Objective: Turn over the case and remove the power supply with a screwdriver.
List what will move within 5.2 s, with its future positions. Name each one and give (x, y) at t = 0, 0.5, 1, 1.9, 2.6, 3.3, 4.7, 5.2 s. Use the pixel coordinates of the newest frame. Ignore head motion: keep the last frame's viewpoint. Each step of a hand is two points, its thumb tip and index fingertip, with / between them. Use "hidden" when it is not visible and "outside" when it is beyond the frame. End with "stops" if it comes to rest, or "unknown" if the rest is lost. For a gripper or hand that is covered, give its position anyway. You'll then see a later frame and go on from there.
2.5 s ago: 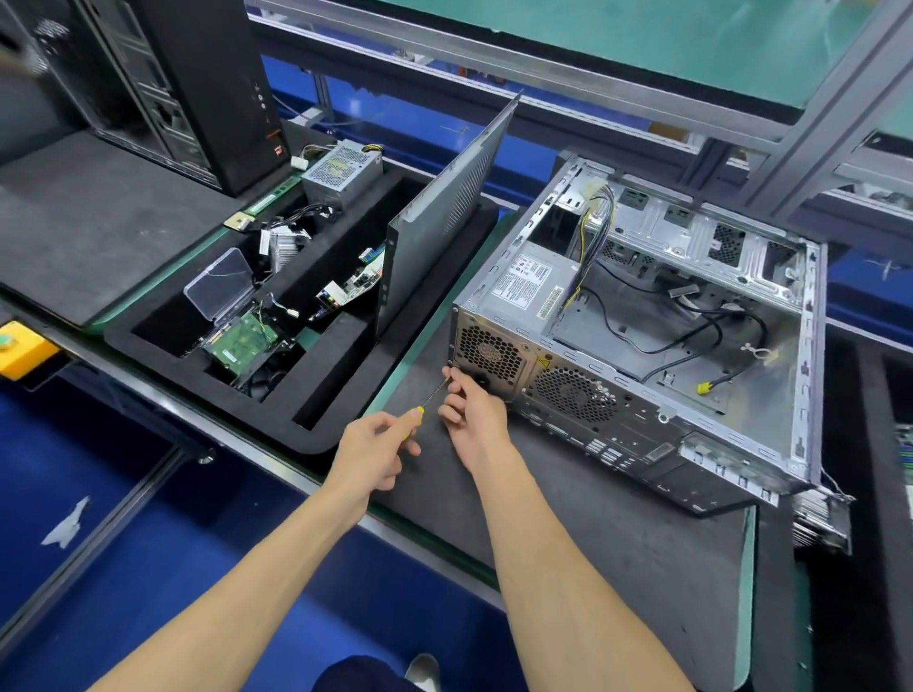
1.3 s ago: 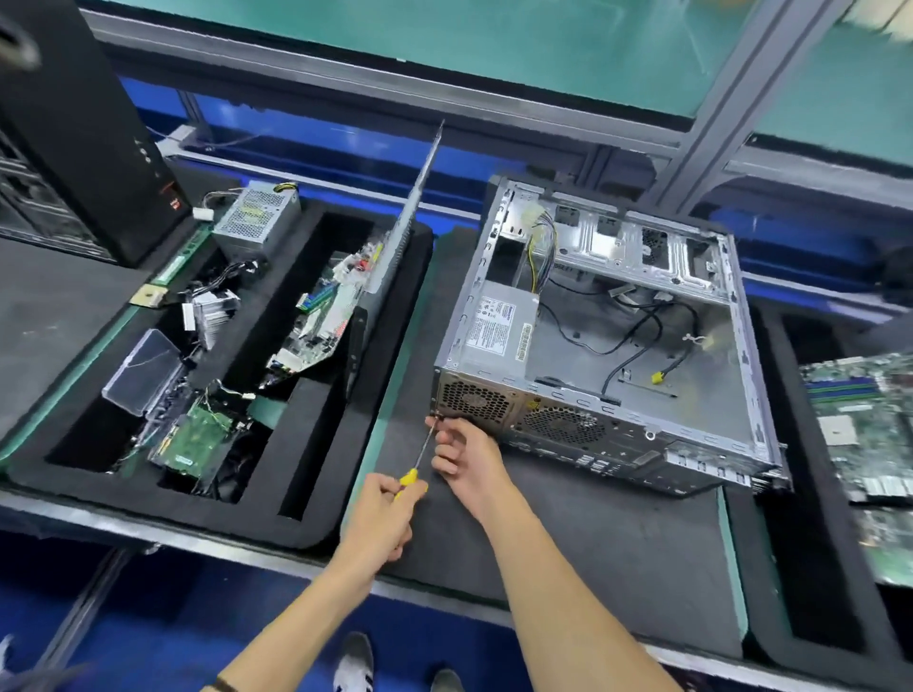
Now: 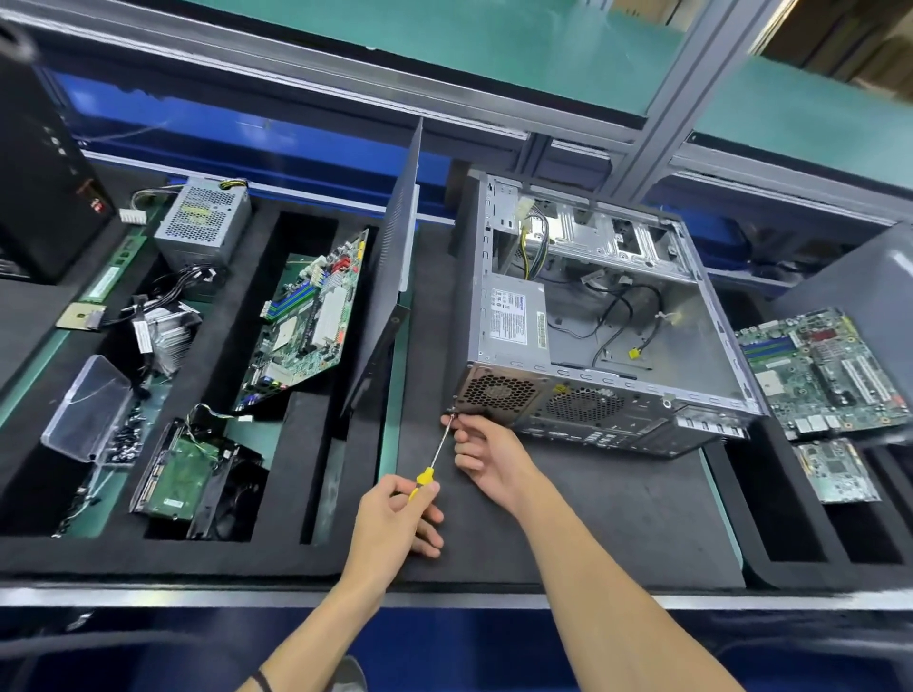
yellow and black screwdriver: (425, 475) (425, 475) (431, 471) (437, 478) (424, 470) (430, 473) (445, 476) (441, 473)
left hand: (436, 483)/(425, 499) (434, 471)/(422, 493) (427, 471)/(441, 492) (433, 477)/(447, 502) (437, 470)/(412, 489) (429, 464)/(441, 492) (438, 464)/(458, 494) (434, 458)/(449, 492)

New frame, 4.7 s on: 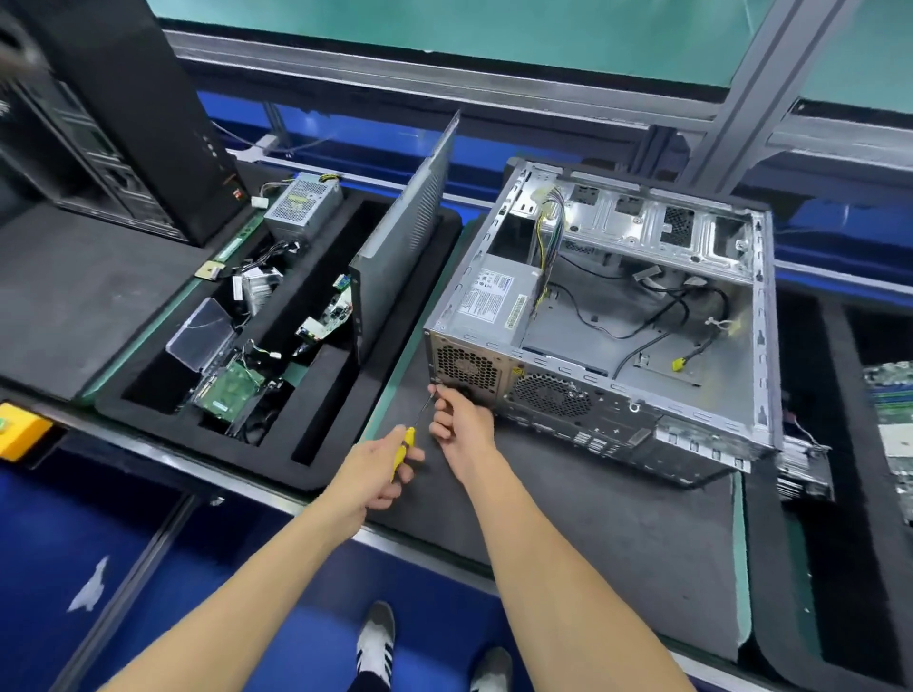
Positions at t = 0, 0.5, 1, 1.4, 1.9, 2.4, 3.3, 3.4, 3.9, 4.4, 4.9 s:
yellow and black screwdriver: (408, 437) (403, 432) (401, 432) (402, 431) (409, 414) (397, 426) (402, 425) (403, 432) (401, 430) (411, 424) (406, 434)
left hand: (402, 424)/(419, 456) (397, 416)/(408, 451) (398, 419)/(407, 453) (396, 416)/(406, 446) (403, 418)/(395, 437) (404, 418)/(390, 432) (414, 419)/(404, 430) (420, 433)/(405, 433) (413, 430)/(397, 424) (409, 424)/(410, 445) (416, 431)/(402, 441)

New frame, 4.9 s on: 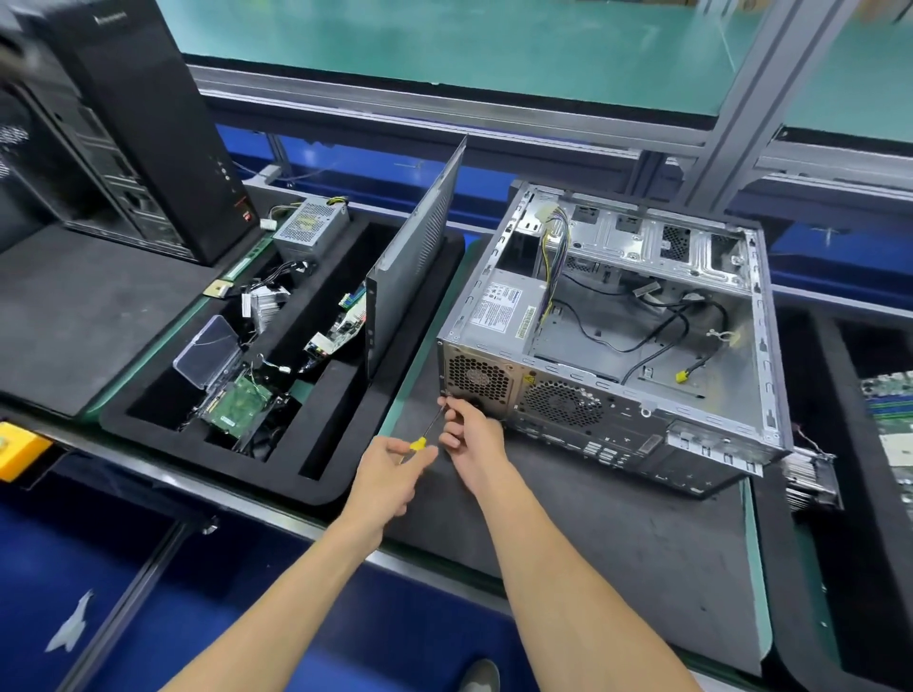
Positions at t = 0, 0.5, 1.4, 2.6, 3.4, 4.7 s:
yellow and black screwdriver: (418, 445) (419, 444) (410, 458) (444, 466) (463, 469) (469, 470)
small silver screw: hidden hidden (441, 403) (494, 490) stops
left hand: (428, 442)/(413, 453) (425, 443)/(416, 454) (409, 448)/(424, 468) (442, 457)/(446, 478) (473, 467)/(463, 477) (473, 471)/(456, 483)
right hand: (444, 405)/(438, 407) (444, 404)/(437, 407) (440, 407)/(437, 409) (501, 492)/(491, 484) (598, 299)/(590, 308) (521, 367)/(549, 364)

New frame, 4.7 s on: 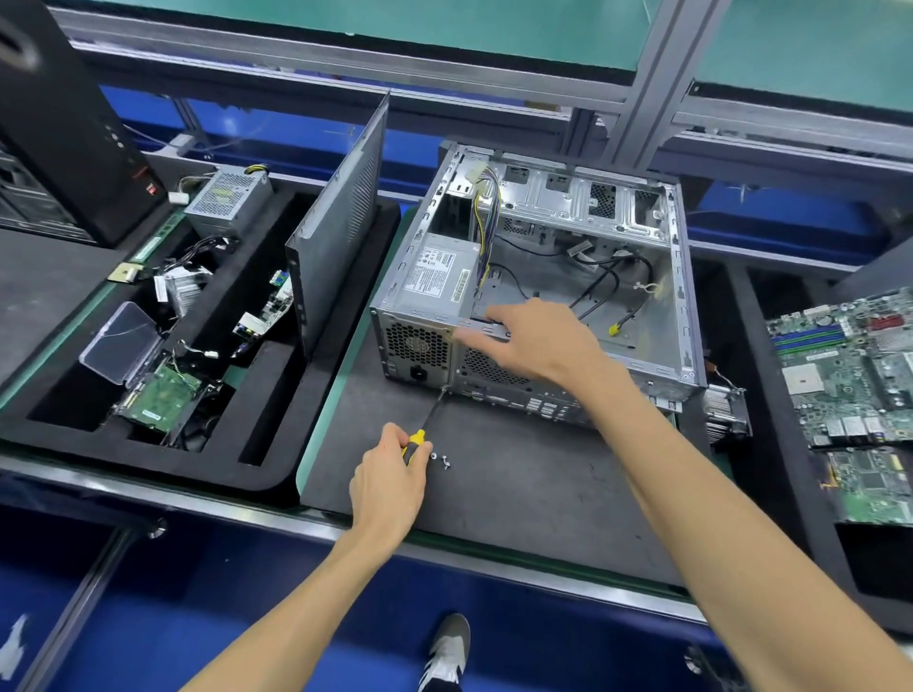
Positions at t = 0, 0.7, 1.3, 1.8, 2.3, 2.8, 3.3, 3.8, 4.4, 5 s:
left hand: (421, 439)/(404, 452) (420, 429)/(418, 454) (420, 430)/(412, 451) (432, 436)/(412, 454) (425, 430)/(445, 457) (426, 434)/(422, 454) (430, 439)/(409, 451) (425, 429)/(404, 445) (427, 435)/(406, 444) (420, 441)/(406, 451)

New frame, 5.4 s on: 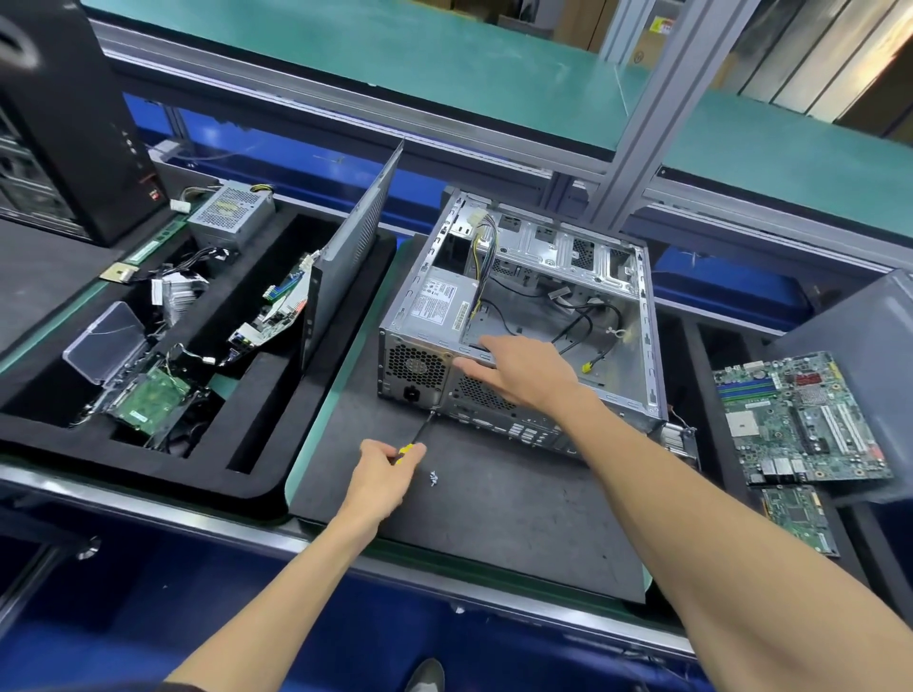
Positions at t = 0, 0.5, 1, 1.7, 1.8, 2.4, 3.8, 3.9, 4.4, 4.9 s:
left hand: (415, 442)/(400, 455) (405, 448)/(413, 470) (401, 447)/(417, 472) (413, 451)/(423, 465) (415, 451)/(431, 460) (401, 449)/(420, 466) (413, 444)/(409, 455) (407, 441)/(421, 462) stops

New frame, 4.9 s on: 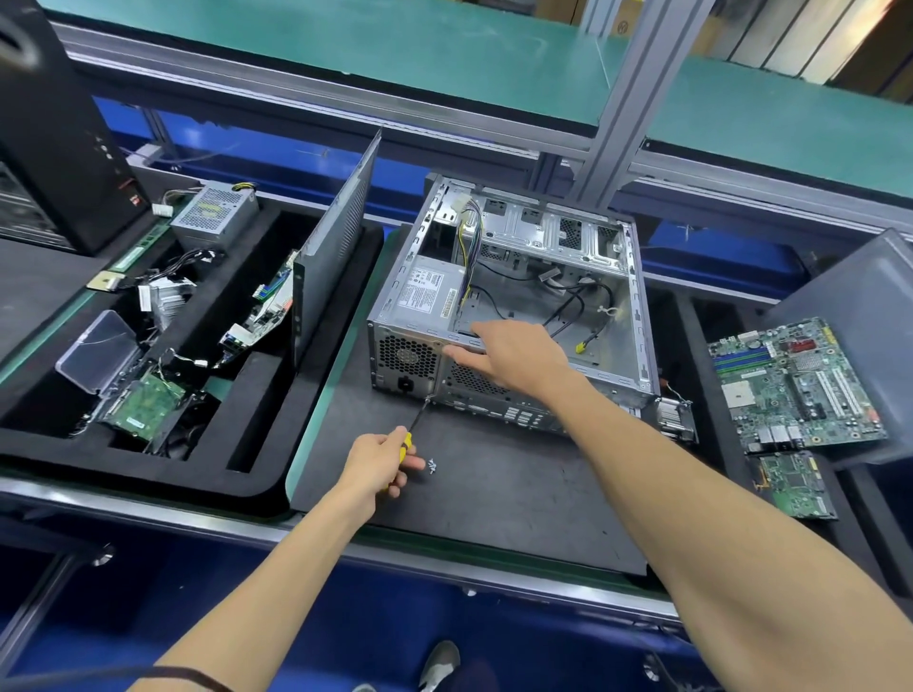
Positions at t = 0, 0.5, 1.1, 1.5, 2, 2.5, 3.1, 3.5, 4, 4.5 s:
yellow and black screwdriver: (407, 439) (404, 442) (383, 468) (382, 477) (381, 482) (385, 483) (375, 487) (413, 471) (533, 515) (532, 522)
small silver screw: (428, 401) (422, 412) (421, 434) (427, 443) (438, 442) (433, 450) (448, 457) (458, 462) stops
left hand: (400, 430)/(411, 453) (406, 447)/(402, 454) (386, 464)/(379, 465) (386, 476)/(382, 474) (391, 480)/(384, 480) (393, 482)/(386, 481) (384, 487)/(376, 489) (422, 474)/(421, 470) (505, 472)/(512, 474) (434, 469)/(440, 458)
right hand: (445, 348)/(488, 349) (446, 346)/(486, 344) (446, 346)/(478, 330) (470, 336)/(477, 337) (439, 458)/(430, 434) (436, 454)/(426, 437) (453, 466)/(446, 438) (488, 455)/(478, 440) (527, 459)/(523, 472) (510, 440)/(522, 452)

